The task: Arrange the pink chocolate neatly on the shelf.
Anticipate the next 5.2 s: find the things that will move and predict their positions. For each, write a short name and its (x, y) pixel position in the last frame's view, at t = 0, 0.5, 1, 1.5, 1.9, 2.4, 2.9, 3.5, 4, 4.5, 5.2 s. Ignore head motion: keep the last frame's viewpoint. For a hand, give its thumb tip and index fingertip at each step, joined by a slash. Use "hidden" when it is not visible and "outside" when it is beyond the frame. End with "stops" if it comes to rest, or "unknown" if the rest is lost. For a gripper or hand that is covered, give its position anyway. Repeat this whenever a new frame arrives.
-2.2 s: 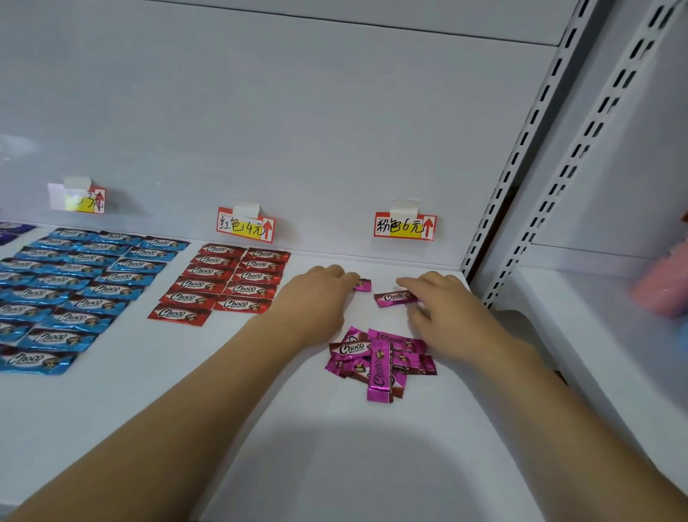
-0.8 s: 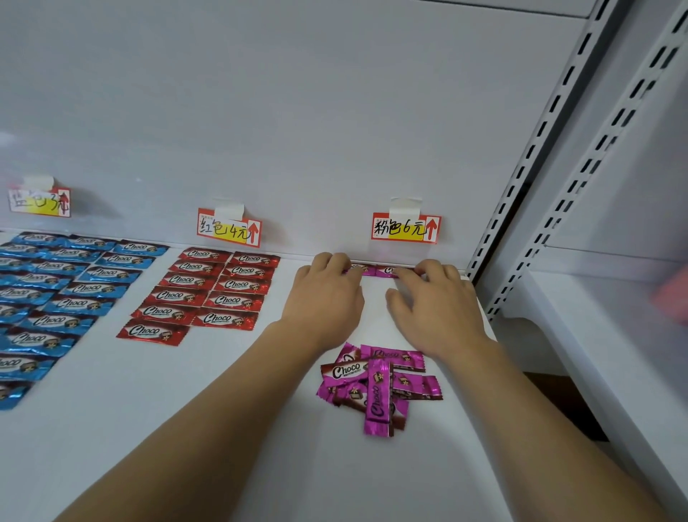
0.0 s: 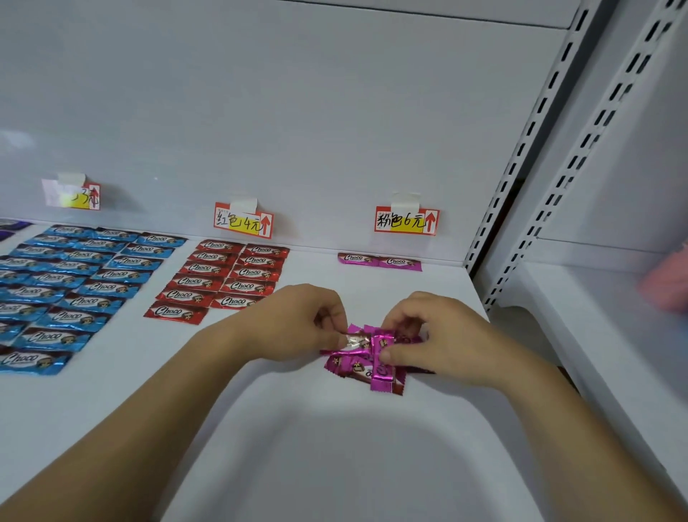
pink chocolate packet: (349, 343) (346, 309) (347, 304) (361, 283) (366, 275) (362, 272) stops
pink chocolate packet: (383, 361) (394, 311) (401, 301) (406, 279) stops
pink chocolate packet: (392, 338) (392, 338) (392, 338) (392, 338) (392, 338) (392, 338) (392, 338) (388, 336) (404, 314) (405, 314) (397, 303)
pink chocolate packet: (392, 353) (392, 353) (392, 353) (392, 353) (392, 353) (392, 353) (392, 353) (392, 353) (376, 327) (363, 305) (368, 298)
left hand: (346, 341)/(345, 332) (333, 295)/(341, 293) (341, 294)/(348, 282) (355, 294)/(357, 282) (359, 284)/(363, 273) (361, 281)/(361, 276) (361, 283)/(359, 276) (369, 332)/(355, 327) (412, 352)/(389, 340) (359, 291)/(365, 288) (357, 303)/(368, 294)
right hand: (378, 358)/(384, 340) (435, 314)/(414, 310) (417, 304)/(404, 296) (411, 293)/(410, 293) (406, 290)/(399, 282) (400, 287)/(394, 279) (398, 290)/(394, 280) (393, 343)/(388, 325) (419, 320)/(411, 321) (419, 314)/(404, 307) (413, 312)/(398, 296)

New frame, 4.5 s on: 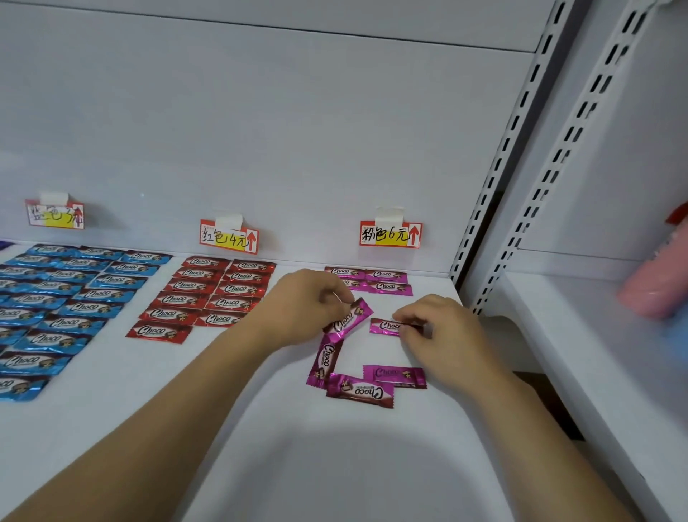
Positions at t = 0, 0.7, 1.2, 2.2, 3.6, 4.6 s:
pink chocolate packet: (391, 327) (383, 316) (386, 306) (385, 300) (392, 302) (392, 302)
pink chocolate packet: (348, 320) (354, 312) (354, 304) (354, 298) (345, 297) (345, 297)
pink chocolate packet: (325, 361) (325, 361) (325, 361) (325, 361) (327, 361) (348, 321)
pink chocolate packet: (394, 376) (394, 376) (394, 376) (394, 376) (379, 346) (391, 322)
left hand: (345, 305)/(351, 302) (343, 317)/(355, 307) (359, 310)/(347, 308) (356, 304)/(346, 307) (316, 351)/(339, 345) (349, 328)/(346, 326)
right hand: (405, 326)/(390, 319) (399, 325)/(384, 309) (394, 321)/(396, 315) (390, 313)/(388, 301) (392, 351)/(373, 342) (396, 339)/(394, 331)

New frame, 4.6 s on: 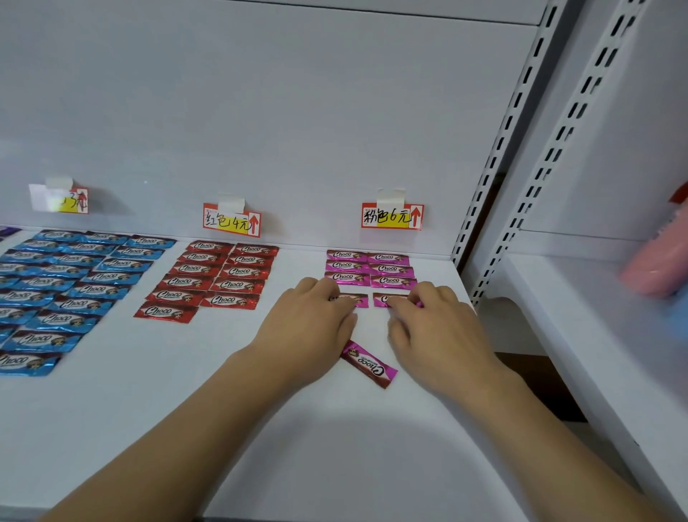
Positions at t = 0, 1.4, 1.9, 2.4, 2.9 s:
pink chocolate packet: (368, 364) (363, 362) (381, 347) (372, 339) (344, 312)
left hand: (351, 308)/(349, 307) (332, 334)/(332, 310) (328, 337)/(326, 308) (324, 350)/(317, 310) (326, 350)/(314, 309)
right hand: (398, 319)/(395, 312) (376, 354)/(358, 339) (396, 363)/(376, 350) (374, 367)/(370, 348) (336, 339)/(345, 319)

